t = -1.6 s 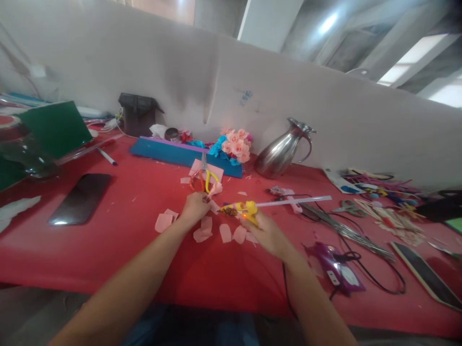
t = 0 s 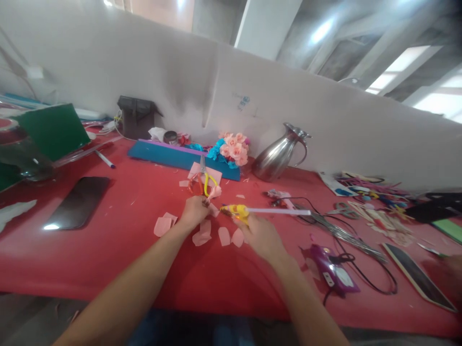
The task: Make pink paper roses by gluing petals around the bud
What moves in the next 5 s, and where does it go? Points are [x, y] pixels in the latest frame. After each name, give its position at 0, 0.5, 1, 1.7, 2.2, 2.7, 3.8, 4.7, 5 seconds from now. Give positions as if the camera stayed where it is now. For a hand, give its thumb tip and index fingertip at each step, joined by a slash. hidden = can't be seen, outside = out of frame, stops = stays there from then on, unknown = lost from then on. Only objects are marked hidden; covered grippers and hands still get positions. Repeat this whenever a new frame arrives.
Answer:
yellow hot glue gun: [240, 212] [260, 207] [265, 214] stops
small pink paper rose: [215, 192] [212, 190] [213, 186] [212, 182] [211, 182] [210, 186] stops
pink paper petal: [213, 210] [213, 210] [220, 202] [224, 190] [223, 189] [220, 189] [215, 189] [213, 189] hidden
left hand: [210, 212]/[208, 209] [211, 207]/[211, 207] [216, 201]/[216, 202] [212, 189]/[213, 197] [212, 192]/[212, 192] [216, 196]/[216, 193] [216, 198]/[217, 200] [213, 199]/[214, 199] [211, 199]/[213, 196]
right hand: [238, 220]/[239, 218] [257, 207]/[258, 214] [223, 204]/[221, 197] [237, 189]/[230, 192] [238, 187]/[231, 195] [238, 189]/[229, 199] [228, 190]/[218, 195] [225, 192]/[217, 196] [221, 197]/[216, 193]

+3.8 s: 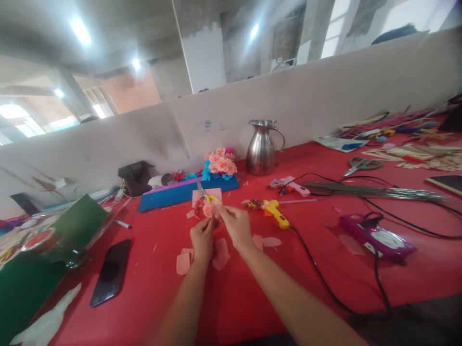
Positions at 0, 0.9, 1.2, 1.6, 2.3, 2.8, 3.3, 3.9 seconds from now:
right hand: [219, 207]/[215, 214] [217, 209]/[213, 216] [216, 216]/[211, 214] [212, 216]/[210, 211] [211, 218]/[210, 214] [210, 219]/[212, 213] [216, 212]/[216, 215] [213, 215]/[213, 212]

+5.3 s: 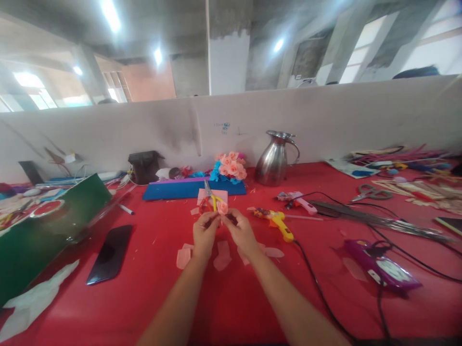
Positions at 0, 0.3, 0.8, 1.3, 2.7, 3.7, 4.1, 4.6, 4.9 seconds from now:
small pink paper rose: [222, 209] [226, 208] [222, 214] [219, 210] [223, 216] [219, 214] [220, 215] [225, 223] [226, 223]
right hand: [222, 216]/[221, 215] [223, 217]/[221, 214] [225, 219]/[220, 218] [222, 219]/[217, 217] [230, 215]/[227, 216] [227, 218]/[229, 225] [229, 214]/[230, 220] [230, 216]/[228, 215] [229, 216]/[227, 215]

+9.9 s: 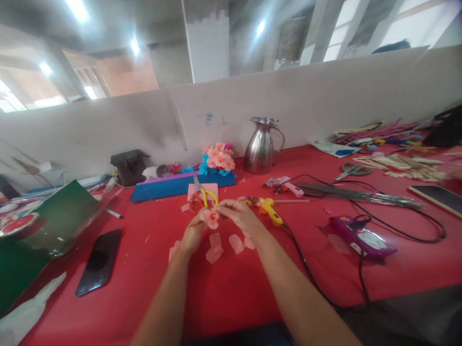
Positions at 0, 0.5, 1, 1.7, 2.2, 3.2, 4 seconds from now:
small pink paper rose: [211, 218] [208, 216] [209, 217] [209, 216] [210, 216] [206, 209] [209, 209]
left hand: [211, 222]/[212, 218] [208, 221]/[209, 217] [211, 222]/[211, 218] [211, 221]/[211, 217] [211, 220]/[212, 215] [207, 214]/[209, 209] [212, 215]/[213, 210]

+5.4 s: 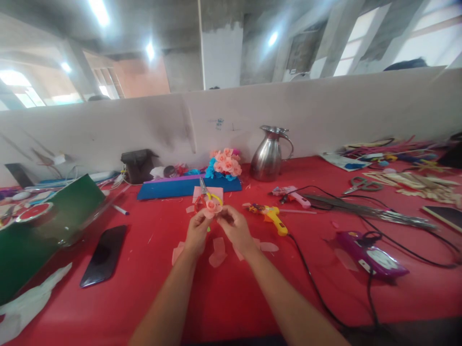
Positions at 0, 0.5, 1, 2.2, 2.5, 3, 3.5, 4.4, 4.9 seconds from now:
small pink paper rose: [210, 208] [207, 204] [210, 210] [211, 210] [212, 213] [212, 211] [208, 204] [216, 214] [217, 215]
left hand: [214, 214]/[217, 209] [209, 211]/[211, 214] [212, 214]/[212, 209] [208, 215]/[208, 211] [209, 216]/[210, 212] [208, 215]/[209, 211] [208, 213]/[209, 211] [214, 219]/[216, 218] [214, 218]/[217, 224]
right hand: [218, 216]/[216, 214] [217, 218]/[214, 215] [217, 216]/[214, 215] [224, 209]/[223, 217] [219, 213]/[219, 219] [226, 206]/[221, 216] [223, 208]/[219, 216] [220, 214]/[218, 219] [222, 214]/[219, 218]

